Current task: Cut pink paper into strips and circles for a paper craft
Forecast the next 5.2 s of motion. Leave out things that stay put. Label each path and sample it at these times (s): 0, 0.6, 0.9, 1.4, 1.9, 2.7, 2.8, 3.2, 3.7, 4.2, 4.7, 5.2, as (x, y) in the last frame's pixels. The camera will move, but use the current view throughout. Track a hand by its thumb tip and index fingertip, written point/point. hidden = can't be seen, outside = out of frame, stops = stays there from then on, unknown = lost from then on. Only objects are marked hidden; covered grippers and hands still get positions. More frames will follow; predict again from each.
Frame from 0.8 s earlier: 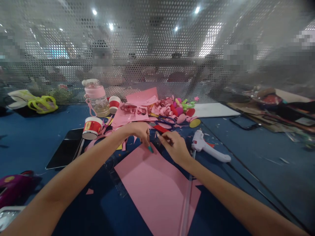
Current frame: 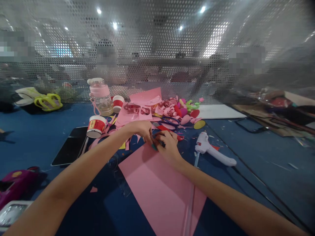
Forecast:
small dark scissors: (157, 138) (157, 139) (158, 139) (159, 141) (163, 144) stops
right hand: (154, 140)/(152, 142) (155, 141)/(153, 144) (156, 141)/(154, 143) (156, 140)/(154, 142) (161, 136)/(169, 149) (163, 137)/(165, 148) (162, 137)/(166, 149) (163, 137)/(166, 149) (163, 137)/(165, 148) (163, 137)/(166, 148) (163, 138)/(166, 149) (163, 139)/(166, 151)

